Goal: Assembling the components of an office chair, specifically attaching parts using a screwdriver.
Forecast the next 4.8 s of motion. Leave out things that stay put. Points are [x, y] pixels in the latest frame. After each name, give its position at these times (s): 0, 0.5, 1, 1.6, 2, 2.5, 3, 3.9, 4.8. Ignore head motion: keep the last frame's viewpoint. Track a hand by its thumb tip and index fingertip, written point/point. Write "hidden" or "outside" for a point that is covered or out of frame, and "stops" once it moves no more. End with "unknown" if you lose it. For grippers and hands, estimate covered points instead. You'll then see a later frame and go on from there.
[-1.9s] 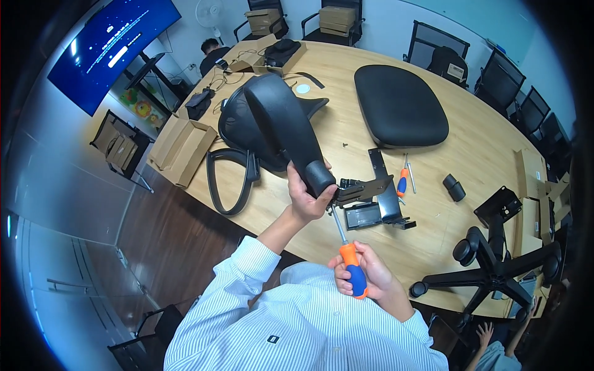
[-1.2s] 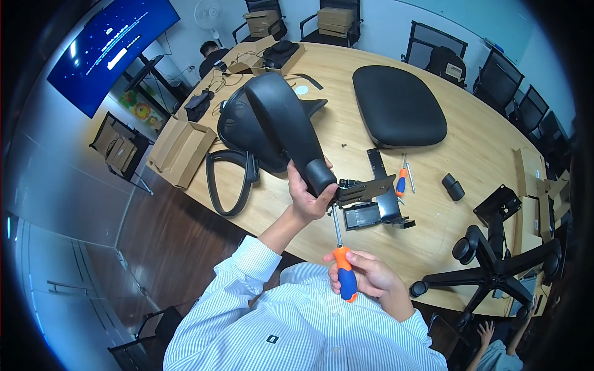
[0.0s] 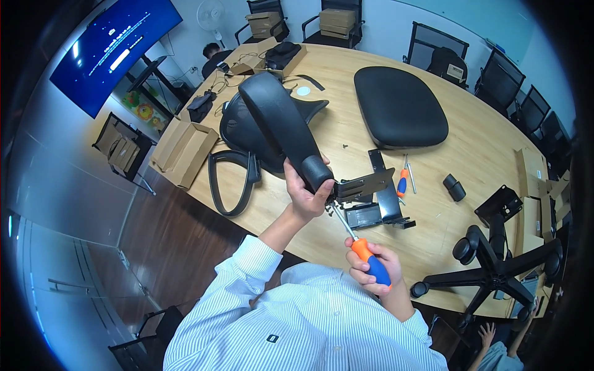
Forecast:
black loop chair armrest: [282, 126] [285, 127] [285, 129] [284, 129] [289, 130] [288, 128] [291, 130] [307, 135] [303, 136]
orange and blue screwdriver: [363, 249] [365, 252] [360, 253] [345, 258] [344, 259] [345, 260] [348, 260] [354, 264] [361, 266]
black slotted metal mounting plate: [365, 186] [367, 188] [367, 189] [365, 191] [367, 194] [367, 192] [370, 197] [376, 206] [374, 205]
left hand: [333, 182]/[304, 151] [334, 183]/[306, 153] [335, 184]/[307, 153] [333, 188]/[306, 155] [338, 191]/[311, 156] [337, 189]/[309, 154] [341, 194]/[312, 158] [349, 202]/[323, 164] [346, 200]/[321, 164]
right hand: [371, 243]/[347, 244] [375, 244]/[352, 244] [367, 246]/[345, 246] [346, 256]/[333, 259] [347, 258]/[334, 254] [346, 256]/[336, 252] [349, 255]/[339, 248] [346, 262]/[351, 255] [359, 254]/[354, 256]

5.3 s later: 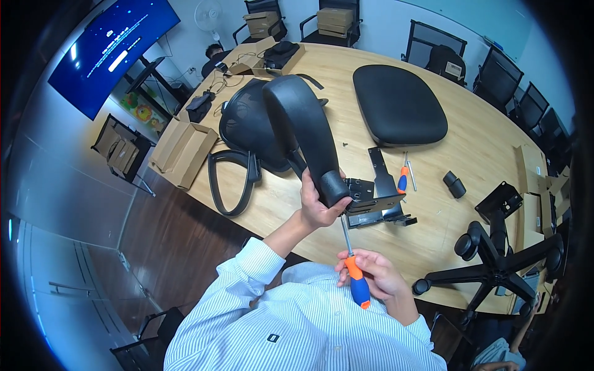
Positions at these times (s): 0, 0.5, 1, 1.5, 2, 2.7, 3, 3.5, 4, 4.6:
black loop chair armrest: [305, 133] [312, 134] [303, 118] [285, 112] [279, 115] [273, 118] [274, 118] [281, 123] [288, 126] [303, 130]
orange and blue screwdriver: [354, 266] [361, 270] [357, 257] [350, 249] [366, 252] [363, 253] [358, 256] [342, 271] [352, 266] [350, 276]
black slotted metal mounting plate: [376, 204] [380, 211] [379, 193] [372, 179] [369, 186] [368, 186] [369, 186] [371, 197] [374, 198] [380, 211]
left hand: [349, 201]/[323, 163] [355, 207]/[328, 167] [352, 188]/[324, 151] [342, 176]/[309, 139] [338, 184]/[303, 146] [337, 186]/[298, 146] [336, 187]/[298, 146] [340, 195]/[300, 153] [344, 197]/[310, 157] [353, 210]/[323, 167]
right hand: [355, 255]/[339, 255] [370, 257]/[340, 271] [360, 251]/[348, 248] [348, 234]/[336, 239] [369, 230]/[353, 243] [368, 231]/[354, 248] [363, 236]/[349, 251] [348, 251]/[327, 257] [349, 248]/[339, 258] [352, 265]/[335, 265]

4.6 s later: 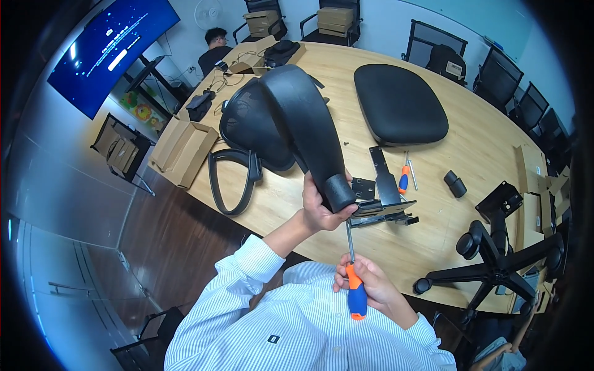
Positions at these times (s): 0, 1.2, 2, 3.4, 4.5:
black loop chair armrest: [307, 129] [275, 127] [275, 151] [317, 107] [328, 88]
orange and blue screwdriver: [354, 275] [360, 214] [371, 189] [379, 210] [368, 223]
black slotted metal mounting plate: [383, 210] [369, 170] [336, 175] [361, 195] [357, 212]
left hand: [356, 209]/[326, 165] [339, 175]/[304, 149] [314, 164]/[287, 151] [347, 147]/[334, 120] [326, 107]/[330, 97]
right hand: [355, 264]/[338, 264] [353, 201]/[346, 214] [362, 189]/[366, 190] [369, 201]/[371, 205] [360, 218]/[361, 219]

